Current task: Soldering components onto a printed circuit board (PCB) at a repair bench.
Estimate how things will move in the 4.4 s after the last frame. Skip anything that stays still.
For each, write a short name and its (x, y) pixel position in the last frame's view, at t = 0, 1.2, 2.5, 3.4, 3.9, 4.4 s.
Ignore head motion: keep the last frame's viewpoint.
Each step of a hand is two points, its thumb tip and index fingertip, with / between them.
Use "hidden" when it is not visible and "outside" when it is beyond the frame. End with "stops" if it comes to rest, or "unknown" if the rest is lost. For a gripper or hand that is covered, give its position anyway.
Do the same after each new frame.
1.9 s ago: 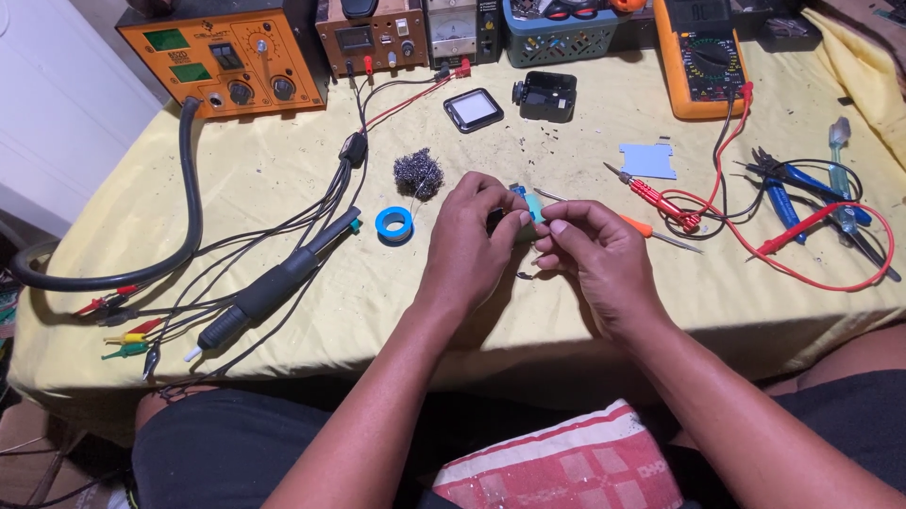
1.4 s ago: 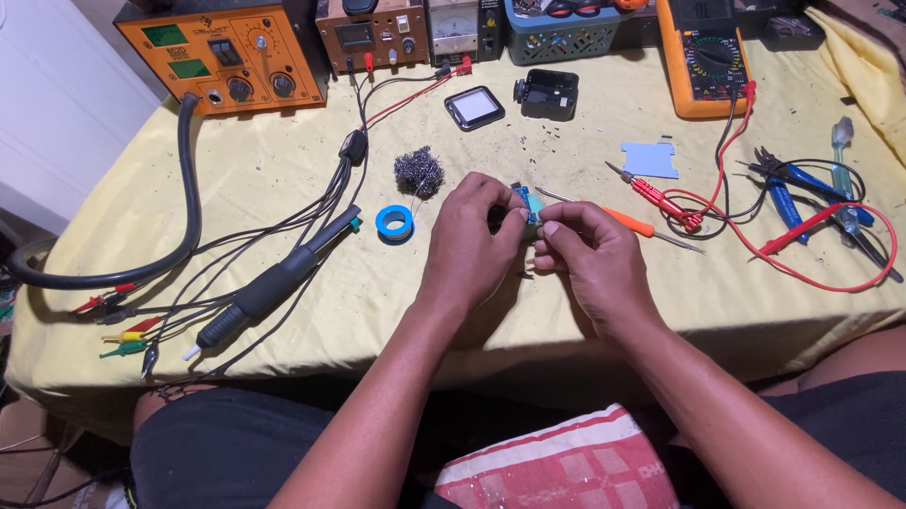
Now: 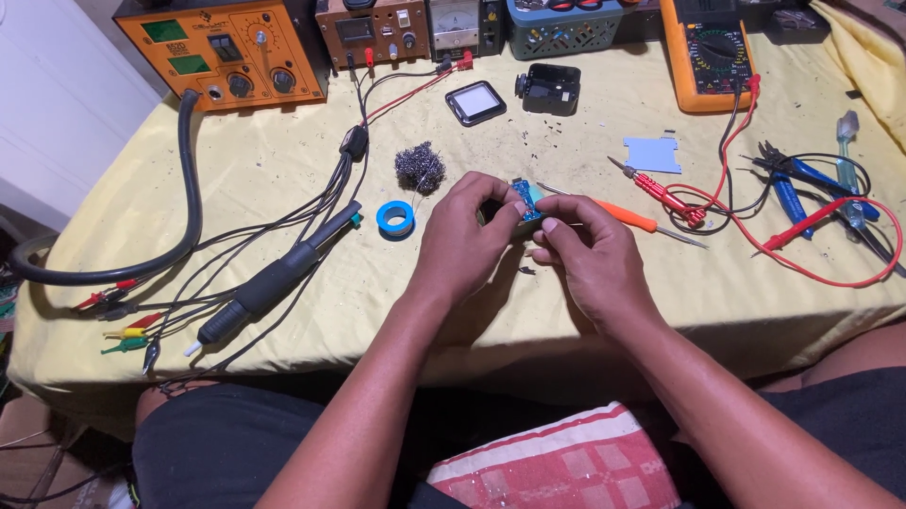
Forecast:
right hand: (546, 226)/(536, 207) (543, 233)/(536, 209) (542, 235)/(534, 212) (543, 233)/(535, 210) (543, 233)/(535, 212) (566, 216)/(560, 199)

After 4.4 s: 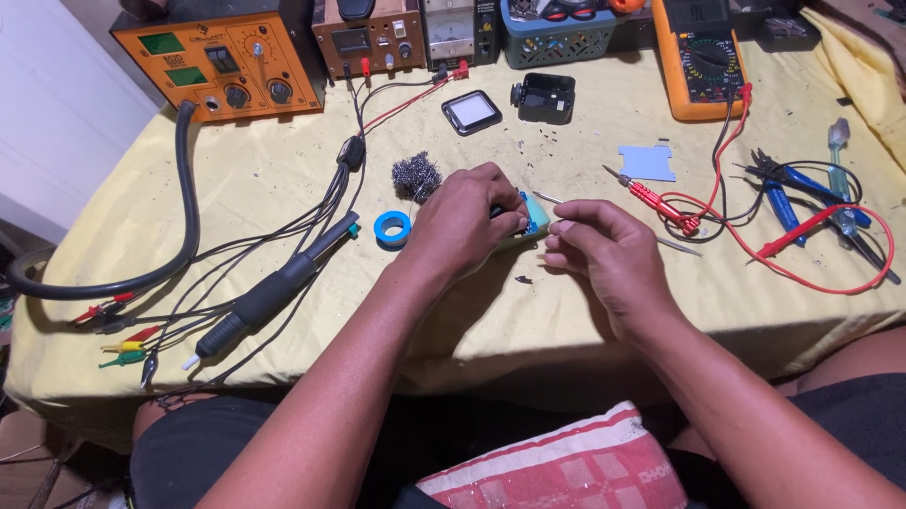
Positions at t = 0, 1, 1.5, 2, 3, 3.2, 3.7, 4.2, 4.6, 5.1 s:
blue-handled soldering iron: hidden hidden hidden hidden (676, 294) (676, 294) (666, 330) (619, 350) (611, 348) (607, 347)

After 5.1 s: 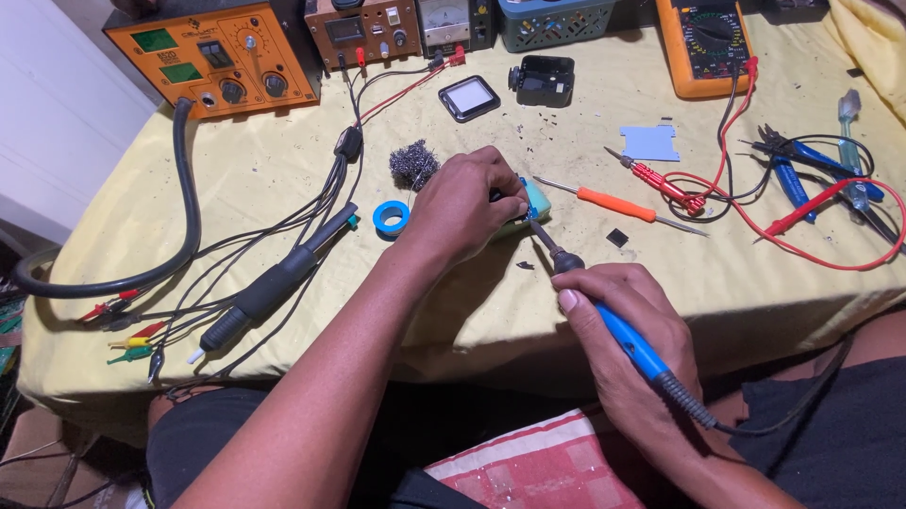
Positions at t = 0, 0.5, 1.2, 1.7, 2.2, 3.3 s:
blue-handled soldering iron: (613, 324) (610, 325) (612, 324) (613, 327) (654, 331) outside
left hand: (526, 200)/(520, 204) (526, 200)/(521, 203) (525, 201)/(519, 204) (525, 199)/(521, 203) (526, 200)/(521, 205) (526, 239)/(480, 165)
right hand: (568, 294)/(555, 285) (566, 295)/(552, 284) (569, 295)/(556, 286) (570, 298)/(558, 289) (609, 299)/(590, 292) (871, 45)/(888, 51)

